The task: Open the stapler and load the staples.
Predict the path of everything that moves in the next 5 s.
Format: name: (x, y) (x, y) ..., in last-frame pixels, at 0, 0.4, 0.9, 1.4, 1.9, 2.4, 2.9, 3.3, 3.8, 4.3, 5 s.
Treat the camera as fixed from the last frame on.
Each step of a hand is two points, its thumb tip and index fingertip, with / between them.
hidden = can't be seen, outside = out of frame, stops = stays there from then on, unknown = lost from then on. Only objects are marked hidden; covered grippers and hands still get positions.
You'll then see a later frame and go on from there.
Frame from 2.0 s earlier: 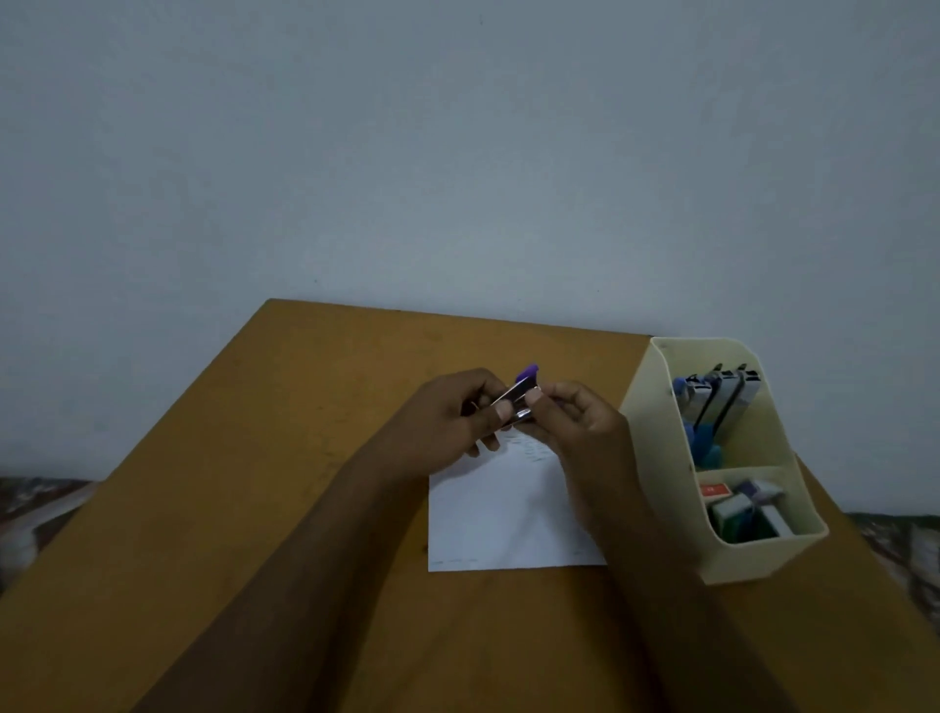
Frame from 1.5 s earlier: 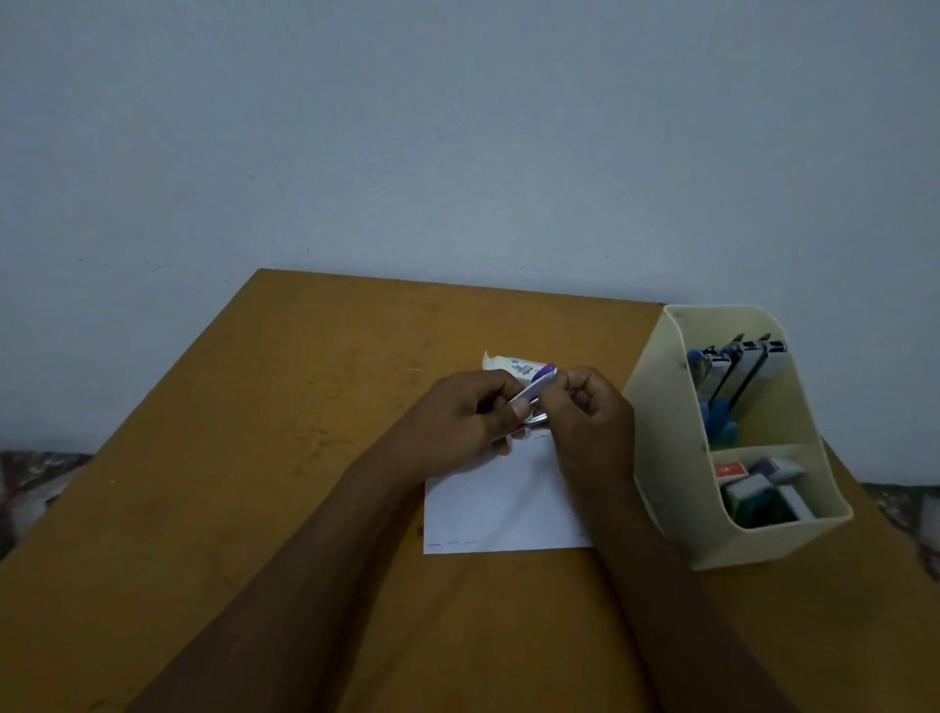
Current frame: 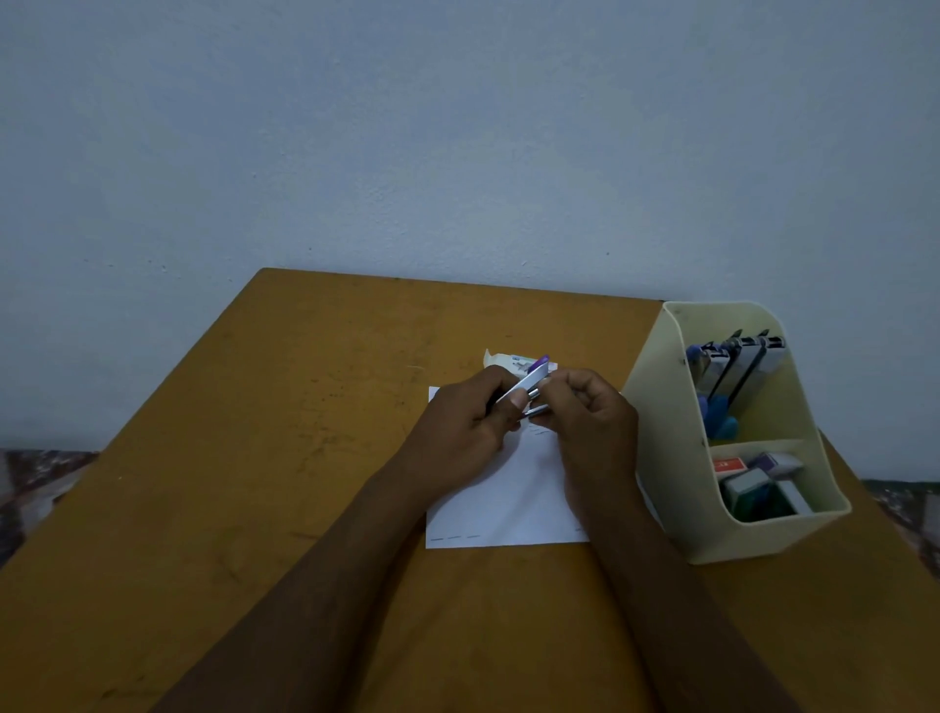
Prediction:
purple and silver stapler: (524, 391) (521, 388) (489, 402) (500, 409) (523, 415) (531, 414) (523, 417) (527, 416) (516, 418) (521, 427) (475, 448)
left hand: (521, 387)/(527, 405) (521, 385)/(522, 397) (476, 375)/(479, 364) (480, 419)/(481, 395) (523, 422)/(548, 380) (526, 422)/(528, 409) (503, 422)/(517, 407) (508, 427)/(520, 416) (512, 431)/(504, 433) (517, 420)/(509, 419) (516, 359)/(509, 352)
right hand: (545, 382)/(536, 379) (540, 387)/(534, 383) (552, 383)/(563, 373) (571, 379)/(571, 366) (567, 371)/(559, 363) (564, 372)/(554, 365) (567, 371)/(561, 363) (563, 372)/(554, 366) (544, 381)/(534, 376) (551, 390)/(545, 393) (554, 409)/(550, 395)

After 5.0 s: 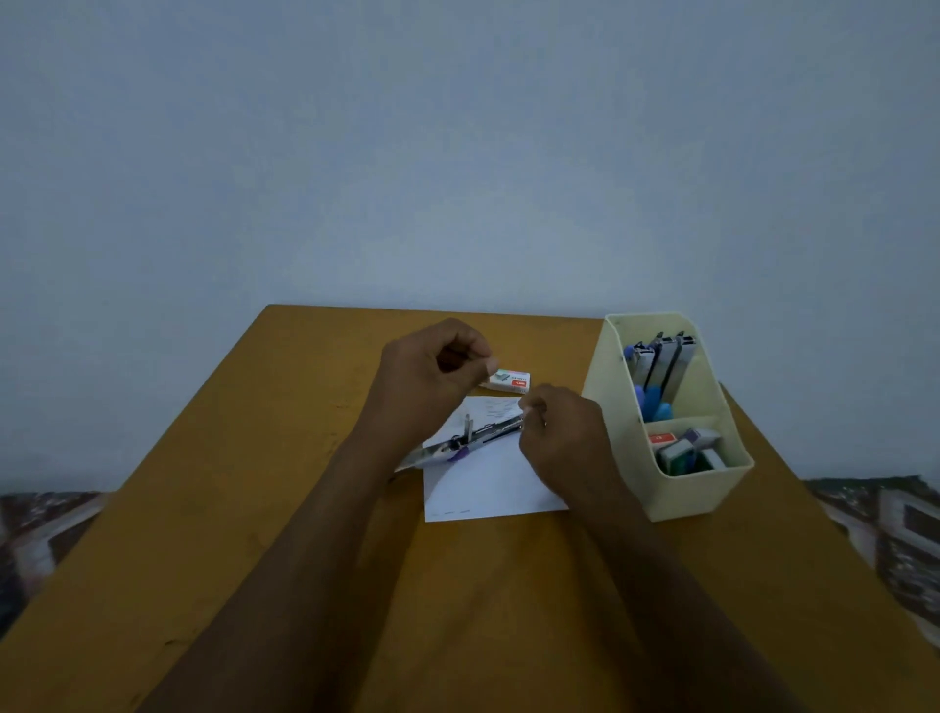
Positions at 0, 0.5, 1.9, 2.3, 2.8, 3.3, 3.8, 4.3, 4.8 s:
left hand: (491, 362)/(486, 357) (678, 414)/(669, 405) outside (591, 362)/(612, 359) (448, 365)/(459, 366) (460, 385)/(468, 385) (458, 378)/(457, 376) (470, 386)/(474, 378) (469, 383)/(469, 379)
right hand: (526, 405)/(523, 395) (768, 445)/(749, 448) outside (642, 400)/(629, 407) (518, 387)/(510, 363) (501, 390)/(494, 370) (503, 394)/(495, 368) stops

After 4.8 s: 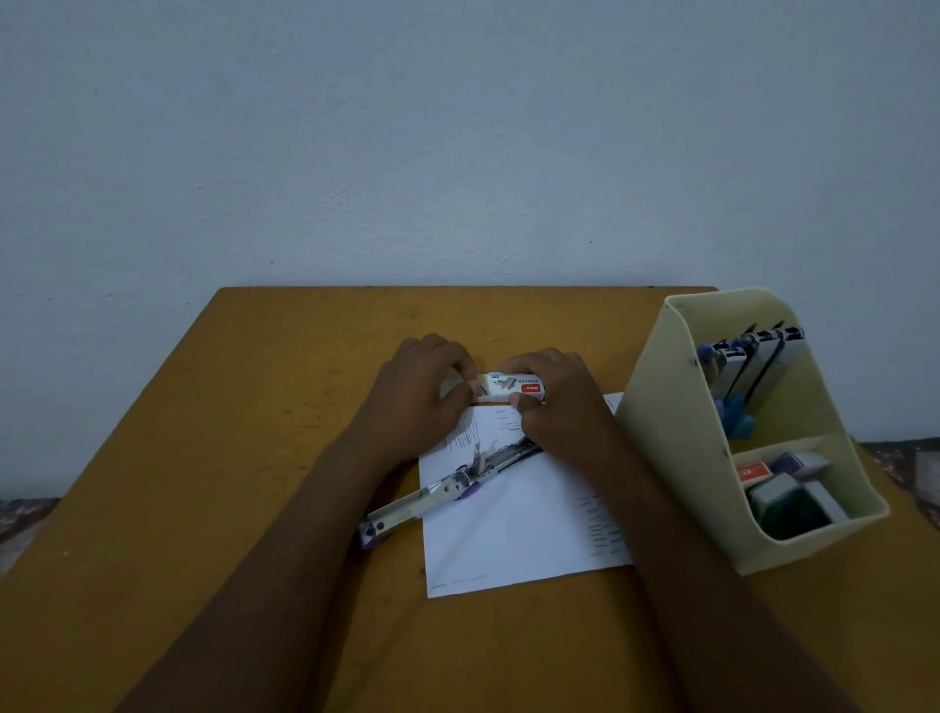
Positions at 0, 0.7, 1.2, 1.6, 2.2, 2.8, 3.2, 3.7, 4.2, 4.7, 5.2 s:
purple and silver stapler: (455, 484) (455, 484) (455, 484) (455, 484) (472, 475) (490, 469) (488, 474) (485, 475) (487, 468) stops
short strip of staples: hidden (464, 371) (482, 365) (490, 358) (505, 425) (495, 463) (496, 468) (499, 471) hidden hidden hidden
left hand: (476, 385)/(475, 380) (454, 354)/(465, 339) (472, 353)/(485, 349) (481, 353)/(489, 348) (496, 484)/(487, 444) (485, 471)/(483, 461) (480, 476)/(484, 467) (475, 472)/(481, 463) (465, 469)/(466, 459) (465, 463)/(472, 434) (468, 464)/(510, 450)
right hand: (516, 400)/(503, 368) (511, 395)/(505, 363) (490, 371)/(496, 353) (489, 361)/(495, 352) (515, 428)/(504, 417) (507, 464)/(498, 449) (510, 460)/(492, 443) (515, 468)/(494, 456) (520, 467)/(509, 458) (528, 457)/(523, 442) (528, 455)/(520, 445)

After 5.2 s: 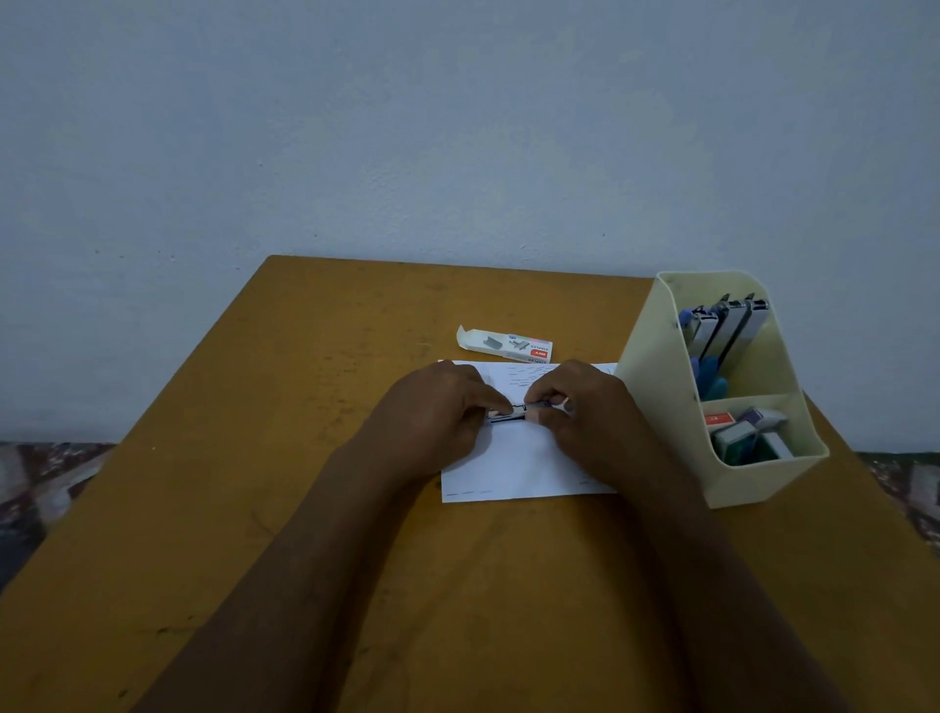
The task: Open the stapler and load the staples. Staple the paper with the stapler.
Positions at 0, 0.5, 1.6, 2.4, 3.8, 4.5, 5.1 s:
purple and silver stapler: (502, 415) (480, 398) (490, 377) (398, 382) (443, 399) (446, 399) (445, 392)
left hand: (482, 405)/(517, 397) (451, 407)/(437, 392) (504, 389)/(500, 377) (431, 391)/(407, 400) (489, 410)/(447, 394) (489, 405)/(453, 390) (485, 394)/(455, 386)
right hand: (532, 405)/(526, 397) (546, 391)/(547, 388) (501, 375)/(505, 374) (486, 373)/(487, 345) (487, 366)/(490, 363) stops

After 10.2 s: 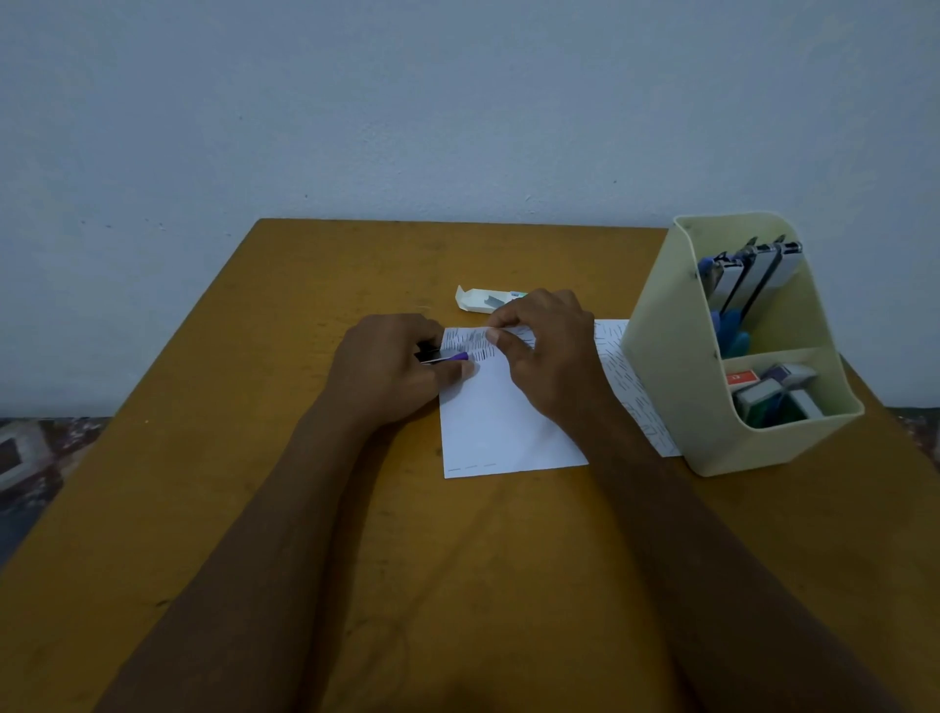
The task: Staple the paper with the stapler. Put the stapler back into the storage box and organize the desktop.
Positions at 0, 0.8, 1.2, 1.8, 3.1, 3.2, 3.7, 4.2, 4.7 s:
purple and silver stapler: (438, 354) (440, 357) (439, 355) (397, 330) (853, 227) (833, 243) (779, 292) (786, 295) (793, 297)
left hand: (476, 354)/(449, 353) (481, 359)/(455, 343) (480, 357)/(451, 346) (414, 348)/(391, 317) (876, 233)/(894, 156) (854, 251)/(868, 179) (813, 275)/(788, 235) (644, 205)/(634, 192) (458, 276)/(466, 270)
right hand: (489, 329)/(489, 326) (491, 329)/(490, 325) (491, 327)/(488, 323) (490, 339)/(489, 322) (863, 271)/(853, 255) (852, 277)/(839, 261) (852, 293)/(820, 279) (746, 192)/(718, 191) (532, 307)/(530, 266)

